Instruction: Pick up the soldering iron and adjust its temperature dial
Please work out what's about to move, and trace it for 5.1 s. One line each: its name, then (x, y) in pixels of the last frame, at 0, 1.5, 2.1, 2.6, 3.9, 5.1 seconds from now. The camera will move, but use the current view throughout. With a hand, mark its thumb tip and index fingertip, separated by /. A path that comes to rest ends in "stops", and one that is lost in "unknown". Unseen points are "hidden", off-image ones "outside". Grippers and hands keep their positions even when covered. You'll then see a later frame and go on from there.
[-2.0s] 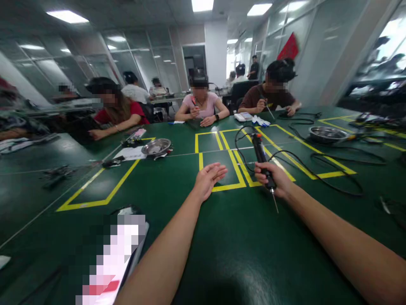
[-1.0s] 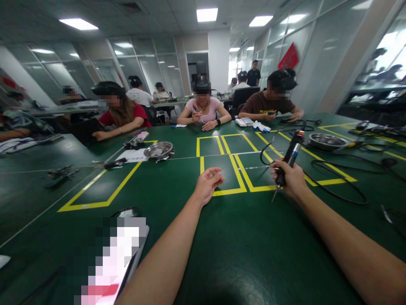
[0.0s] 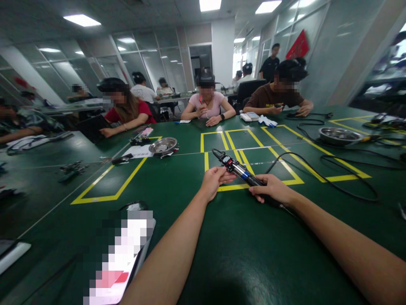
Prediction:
black corded soldering iron: (252, 180) (253, 179) (254, 181) (253, 182) (249, 181) (320, 167)
left hand: (227, 166)/(228, 170) (225, 167)/(228, 171) (226, 167)/(227, 171) (226, 167)/(228, 170) (225, 166)/(228, 164) (232, 175)/(229, 167)
right hand: (250, 191)/(251, 189) (252, 189)/(254, 190) (252, 189)/(254, 190) (252, 190)/(254, 190) (244, 191)/(246, 187) (327, 162)/(324, 159)

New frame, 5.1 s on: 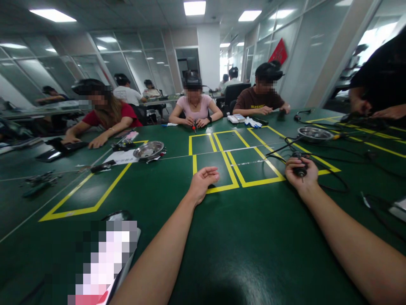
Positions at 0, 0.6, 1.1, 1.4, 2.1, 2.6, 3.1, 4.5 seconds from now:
black corded soldering iron: (298, 164) (293, 158) (241, 173) (233, 183) (236, 183) (236, 184) (238, 180) (238, 181)
left hand: (219, 177)/(217, 169) (218, 175)/(217, 170) (207, 166)/(216, 168) (210, 167)/(215, 168) (213, 169)/(217, 171) stops
right hand: (304, 160)/(301, 157) (287, 156)/(289, 157) (237, 182)/(238, 178) (233, 193)/(231, 185) (235, 191)/(235, 190) (235, 191)/(236, 191) stops

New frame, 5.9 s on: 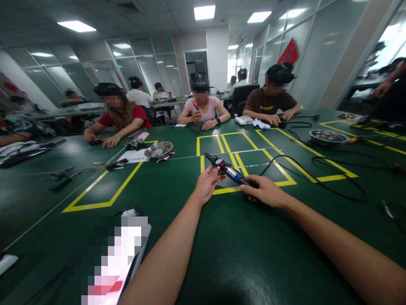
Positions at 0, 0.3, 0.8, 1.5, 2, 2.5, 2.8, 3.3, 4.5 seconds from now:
black corded soldering iron: (243, 182) (244, 183) (247, 185) (304, 169) (305, 163) (262, 165) (243, 183) (245, 183) (246, 184)
left hand: (219, 170)/(220, 163) (219, 170)/(219, 163) (223, 173)/(221, 165) (225, 175)/(224, 169) (226, 179)/(224, 169) (220, 170)/(221, 168) (214, 166)/(222, 168) (222, 172)/(225, 171) (222, 174)/(225, 173)
right hand: (241, 188)/(242, 188) (241, 195)/(245, 189) (246, 198)/(249, 197) (306, 163)/(304, 161) (298, 161)/(300, 162) (255, 172)/(255, 170) (241, 194)/(243, 187) (244, 195)/(246, 187) unknown

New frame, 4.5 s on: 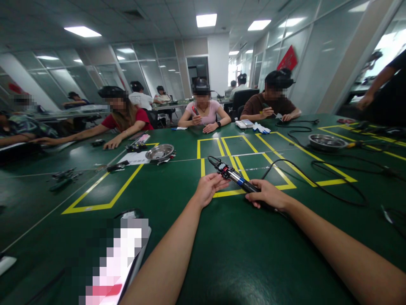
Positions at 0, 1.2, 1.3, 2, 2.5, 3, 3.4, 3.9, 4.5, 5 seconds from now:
black corded soldering iron: (246, 187) (246, 188) (246, 188) (246, 188) (247, 188) (244, 188) (268, 171) (305, 171) (283, 161) (242, 188)

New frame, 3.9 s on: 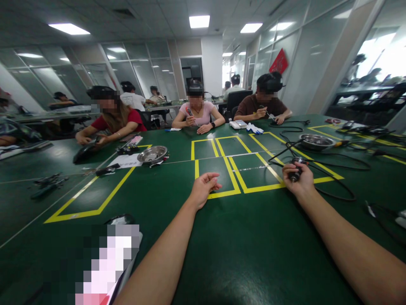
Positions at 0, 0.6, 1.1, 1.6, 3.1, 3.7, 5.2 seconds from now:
black corded soldering iron: (296, 170) (275, 160) (235, 188) (239, 188) stops
left hand: (219, 179)/(218, 176) (213, 173)/(214, 177) (213, 172)/(216, 175) (215, 174)/(218, 177) (215, 175)/(219, 177) (215, 175)/(220, 177) (218, 177)/(220, 175)
right hand: (295, 165)/(296, 166) (265, 163)/(268, 160) (233, 200)/(234, 187) (239, 199)/(239, 195) (240, 199)/(240, 194) (240, 199)/(238, 195) (237, 201)/(241, 197)

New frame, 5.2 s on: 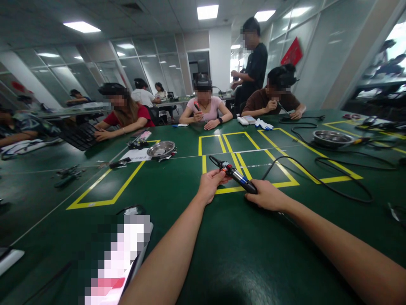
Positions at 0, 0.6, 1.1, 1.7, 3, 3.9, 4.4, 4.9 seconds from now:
black corded soldering iron: (249, 186) (303, 166) (308, 168) (252, 171) (246, 184) (244, 184) (243, 184) (238, 185)
left hand: (226, 173)/(228, 172) (228, 175)/(226, 173) (228, 175)/(226, 172) (219, 167)/(225, 171) (220, 170)/(222, 173) (221, 169)/(221, 173) (221, 168)/(220, 173) (216, 167)/(217, 171)
right hand: (245, 198)/(250, 194) (300, 162)/(300, 161) (302, 161)/(304, 163) (248, 179)/(251, 176) (245, 186)/(245, 190) (245, 192)/(241, 177) (247, 190)/(238, 187) (253, 188)/(236, 186)

